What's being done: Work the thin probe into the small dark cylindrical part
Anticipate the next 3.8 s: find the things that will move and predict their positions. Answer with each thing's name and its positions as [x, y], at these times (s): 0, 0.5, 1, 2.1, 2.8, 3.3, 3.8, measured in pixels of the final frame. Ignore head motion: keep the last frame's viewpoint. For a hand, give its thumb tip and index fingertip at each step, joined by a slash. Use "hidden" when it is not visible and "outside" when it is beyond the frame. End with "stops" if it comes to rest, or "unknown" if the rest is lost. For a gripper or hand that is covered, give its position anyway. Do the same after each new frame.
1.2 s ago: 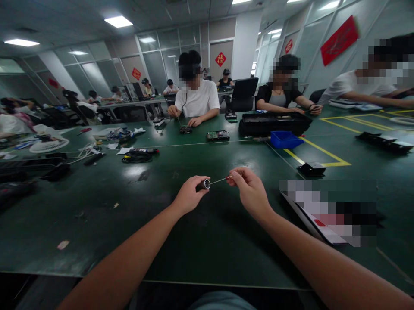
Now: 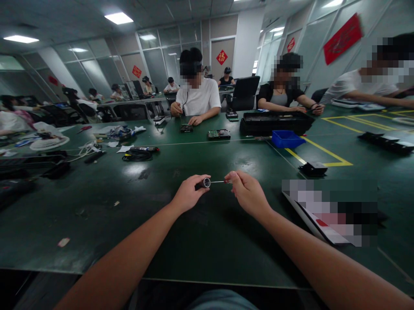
thin metal probe with reddish handle: [225, 181] [225, 181] [225, 178] [226, 179] [228, 179] [230, 176] [233, 173]
small dark cylindrical part: [203, 183] [202, 183] [203, 184] [204, 187] [204, 185] [191, 173] [215, 187]
small round metal insert: [207, 183] [206, 181] [207, 182] [209, 187] [211, 185] [217, 187] hidden
left hand: [207, 189]/[211, 177] [207, 188]/[211, 177] [207, 188]/[211, 177] [207, 191]/[213, 181] [207, 191]/[210, 180] [198, 173]/[197, 169] [219, 190]/[219, 186]
right hand: [230, 173]/[225, 179] [228, 177]/[224, 173] [230, 171]/[226, 174] [230, 173]/[228, 177] [232, 173]/[229, 177] [235, 171]/[232, 174] [240, 168]/[236, 169]

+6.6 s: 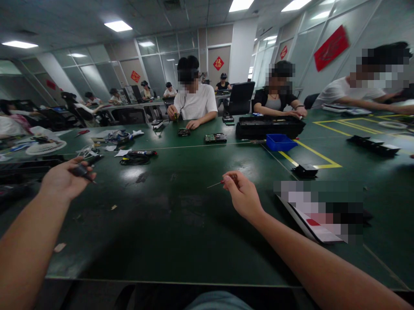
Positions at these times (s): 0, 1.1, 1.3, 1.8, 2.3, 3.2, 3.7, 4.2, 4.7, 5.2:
thin metal probe with reddish handle: [221, 182] [217, 185] [218, 190] [221, 180] stops
right hand: [225, 177]/[222, 180] [219, 182]/[217, 184] [220, 181]/[220, 187] [226, 175]/[224, 175] [227, 174]/[225, 175] [223, 180]/[221, 180] [227, 178]/[220, 178] [231, 170]/[227, 175] [231, 171]/[228, 175] [229, 174]/[226, 177]

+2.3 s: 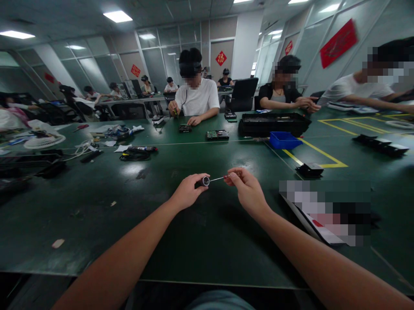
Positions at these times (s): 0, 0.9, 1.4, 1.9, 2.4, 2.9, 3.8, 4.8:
small round metal insert: [206, 181] [206, 182] [206, 183] [208, 182] [209, 184] [208, 184] [208, 184] [215, 196]

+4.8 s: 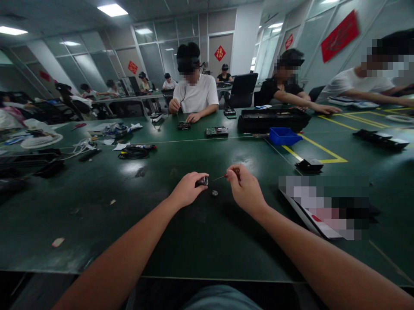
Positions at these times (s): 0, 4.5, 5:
small dark cylindrical part: [202, 181] hidden [127, 166]

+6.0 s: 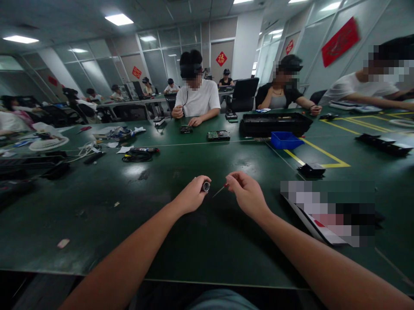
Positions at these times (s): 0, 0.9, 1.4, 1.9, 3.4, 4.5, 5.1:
thin metal probe with reddish handle: [224, 188] [225, 177] [224, 179] [225, 181] [226, 177] [229, 179] [226, 177]
right hand: [227, 176]/[225, 181] [232, 172]/[229, 173] [227, 176]/[228, 180] [230, 175]/[225, 175] [232, 169]/[229, 175] [237, 168]/[233, 174] [231, 170]/[228, 175]

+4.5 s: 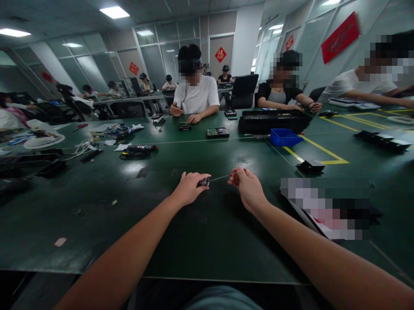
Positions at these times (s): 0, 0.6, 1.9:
small round metal insert: [208, 182] [207, 180] [226, 189]

